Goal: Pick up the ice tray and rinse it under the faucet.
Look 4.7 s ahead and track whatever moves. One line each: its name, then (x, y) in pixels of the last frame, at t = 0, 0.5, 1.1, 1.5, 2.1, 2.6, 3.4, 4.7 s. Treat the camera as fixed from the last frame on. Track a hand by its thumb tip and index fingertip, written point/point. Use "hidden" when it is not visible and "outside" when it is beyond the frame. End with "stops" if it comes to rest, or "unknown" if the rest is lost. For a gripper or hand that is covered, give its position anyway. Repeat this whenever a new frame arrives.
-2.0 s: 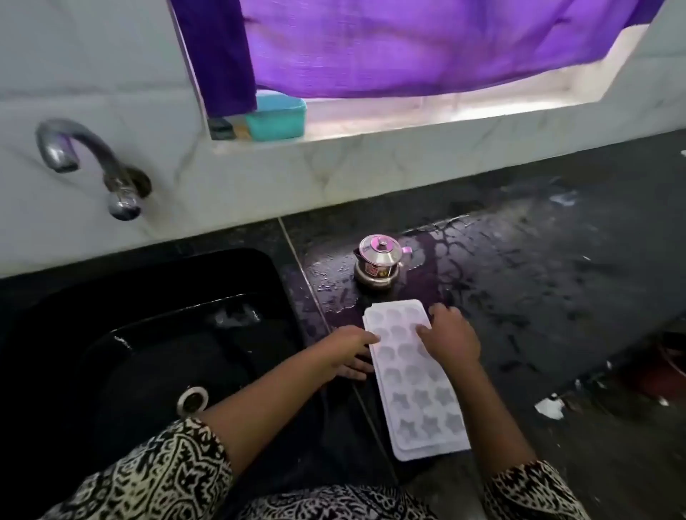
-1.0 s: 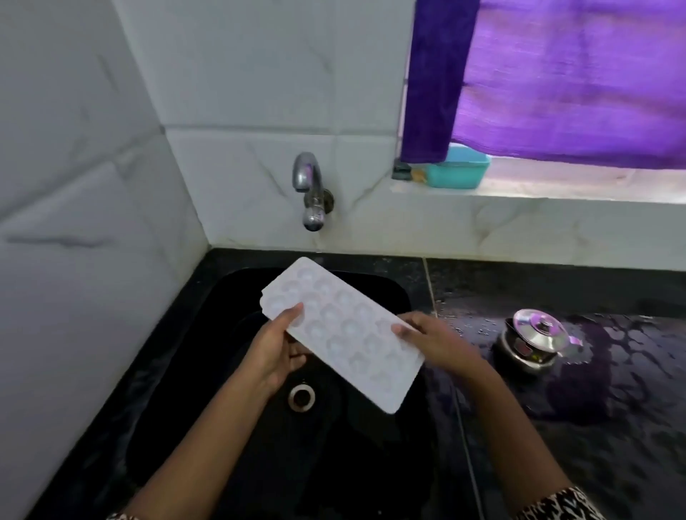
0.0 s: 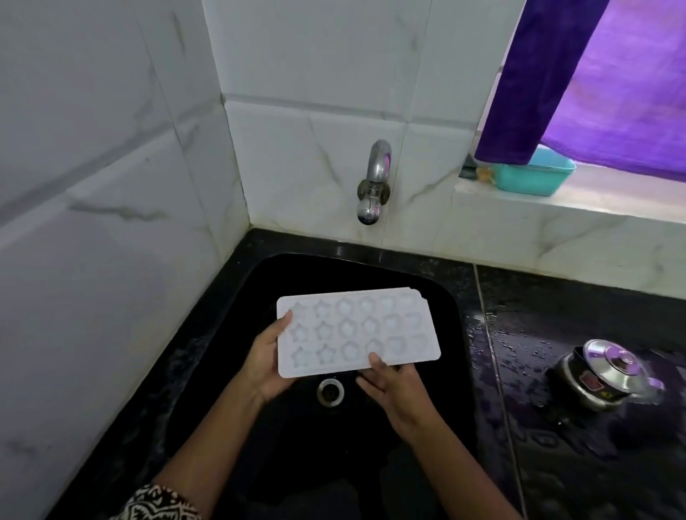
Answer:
white ice tray: (358, 330) (367, 310) (371, 316) (371, 322) (375, 328) (375, 319) (408, 314) (398, 309)
left hand: (292, 314)/(319, 314) (307, 287)/(337, 295) (310, 294)/(343, 299) (306, 295)/(344, 301) (311, 300)/(346, 306) (308, 295)/(352, 306) (348, 298)/(371, 302) (347, 300)/(360, 295)
right hand: (368, 357)/(378, 336) (401, 245)/(413, 229) (366, 201)/(363, 214) (363, 200)/(364, 214) (375, 195)/(379, 214) (360, 322)/(360, 311) (453, 320)/(486, 316) (343, 296)/(348, 286)

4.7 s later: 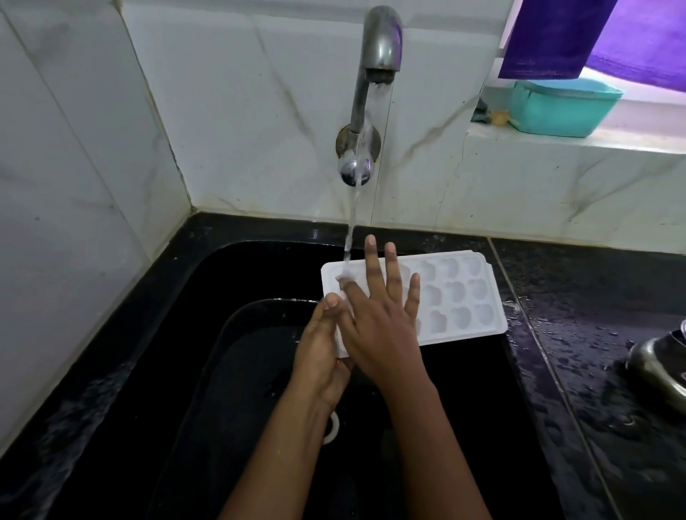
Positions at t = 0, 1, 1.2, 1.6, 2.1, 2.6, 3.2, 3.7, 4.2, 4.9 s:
white ice tray: (414, 301) (377, 300) (393, 301) (388, 303) (383, 300) (377, 305) (379, 302) (355, 294) (364, 306) (350, 304)
left hand: (336, 296)/(354, 287) (304, 298)/(324, 287) (309, 296)/(331, 290) (309, 300)/(330, 290) (308, 301)/(329, 290) (304, 302)/(326, 291) (304, 301)/(325, 289) (270, 291)/(290, 283) (278, 293)/(300, 288) (268, 292)/(286, 287)
right hand: (331, 290)/(335, 276) (340, 284)/(330, 279) (342, 289)/(342, 273) (338, 289)/(342, 273) (331, 291)/(342, 268) (341, 289)/(342, 274) (341, 285)/(342, 273) (365, 276)/(370, 260) (336, 290)/(346, 273) (328, 289)/(332, 270)

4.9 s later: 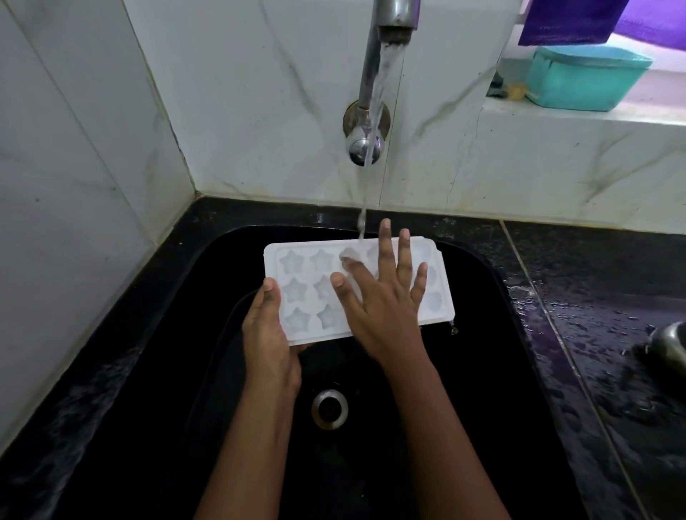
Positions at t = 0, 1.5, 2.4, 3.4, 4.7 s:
white ice tray: (359, 288) (352, 281) (342, 287) (323, 288) (308, 287)
left hand: (275, 275)/(293, 271) (263, 273)/(283, 267) (247, 273)/(273, 273) (227, 270)/(248, 270) (206, 265)/(228, 266)
right hand: (337, 272)/(341, 253) (380, 250)/(377, 245) (338, 272)/(351, 251) (330, 270)/(336, 249) (358, 264)/(364, 247)

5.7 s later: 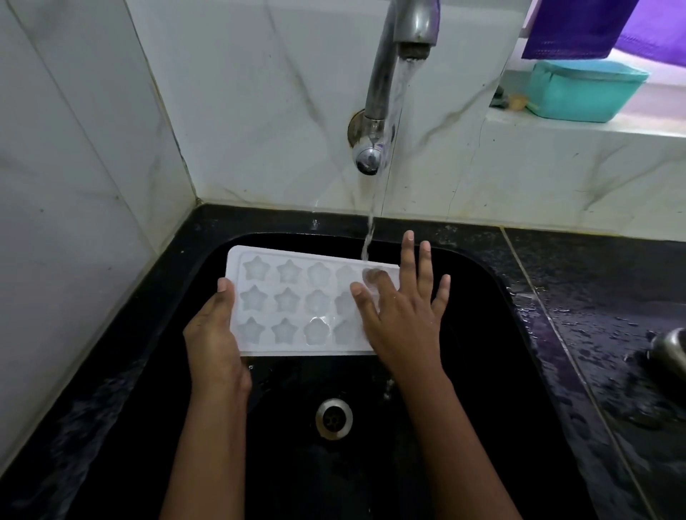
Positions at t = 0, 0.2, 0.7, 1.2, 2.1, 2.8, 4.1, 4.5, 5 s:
white ice tray: (325, 303) (313, 302) (327, 300) (327, 304) (322, 302) (293, 310) (300, 306) (299, 308) (304, 304)
left hand: (227, 275)/(247, 279) (214, 277)/(233, 280) (229, 276)/(249, 279) (224, 278)/(245, 281) (222, 278)/(241, 280) (190, 283)/(211, 287) (191, 283)/(220, 281) (190, 282)/(219, 281) (193, 281)/(223, 277)
right hand: (358, 283)/(363, 268) (353, 285)/(353, 269) (356, 283)/(365, 263) (360, 285)/(362, 266) (362, 282)/(362, 263) (351, 297)/(356, 284) (353, 296)/(366, 283) (352, 294)/(363, 280) (357, 287)/(369, 266)

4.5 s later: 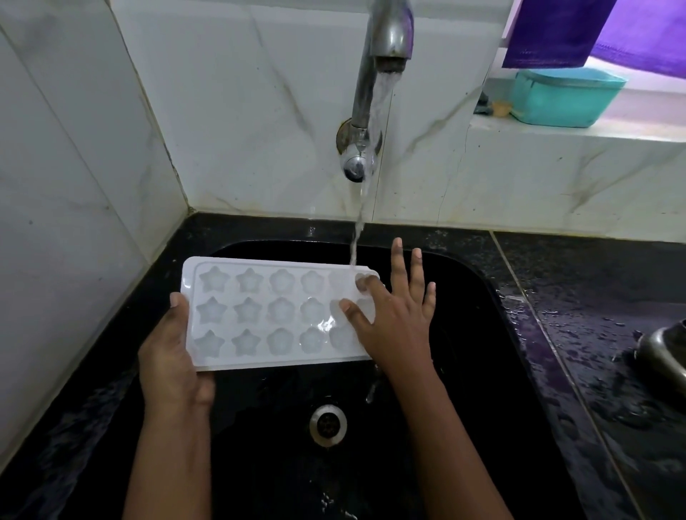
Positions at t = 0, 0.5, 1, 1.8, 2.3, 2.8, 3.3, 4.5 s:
white ice tray: (289, 314) (294, 311) (297, 312) (365, 310) (405, 308) stops
left hand: (179, 291)/(210, 289) (183, 290)/(213, 285) (192, 290)/(221, 289) (279, 301)/(302, 296) (323, 306)/(337, 291) (325, 311)/(339, 292) stops
right hand: (342, 299)/(353, 285) (347, 293)/(358, 271) (348, 296)/(360, 277) (415, 286)/(420, 264) (334, 326)/(335, 328) (335, 332)/(341, 319) (329, 332)/(338, 320) (328, 339)/(340, 326)

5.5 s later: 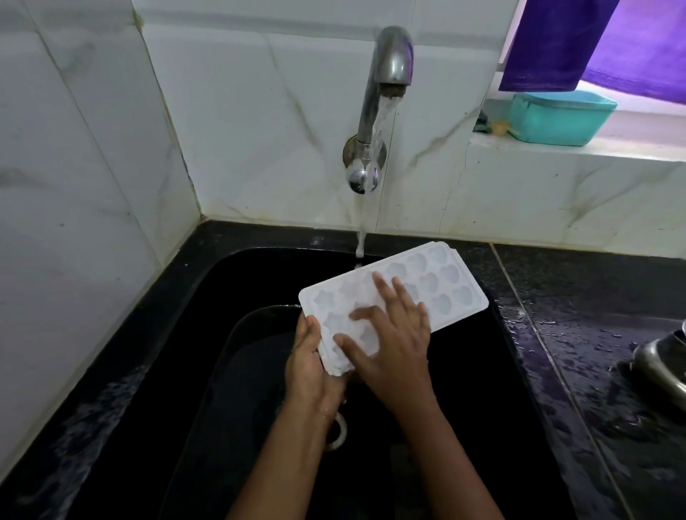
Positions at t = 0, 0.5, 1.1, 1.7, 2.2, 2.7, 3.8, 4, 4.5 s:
white ice tray: (393, 305) (386, 304) (388, 309) (385, 312) (386, 310) (390, 313) (370, 307) (371, 309) (363, 304)
left hand: (316, 316)/(329, 298) (312, 316)/(321, 296) (310, 315)/(324, 297) (311, 314)/(322, 297) (308, 314)/(321, 297) (312, 311)/(324, 294) (292, 309)/(305, 293) (290, 308)/(304, 293) (284, 310)/(295, 294)
right hand: (339, 332)/(349, 319) (342, 330)/(356, 308) (342, 333)/(356, 317) (339, 332)/(356, 318) (334, 321)/(351, 314) (355, 313)/(357, 318) (341, 310)/(356, 301) (357, 303)/(362, 306) (338, 313)/(351, 298)

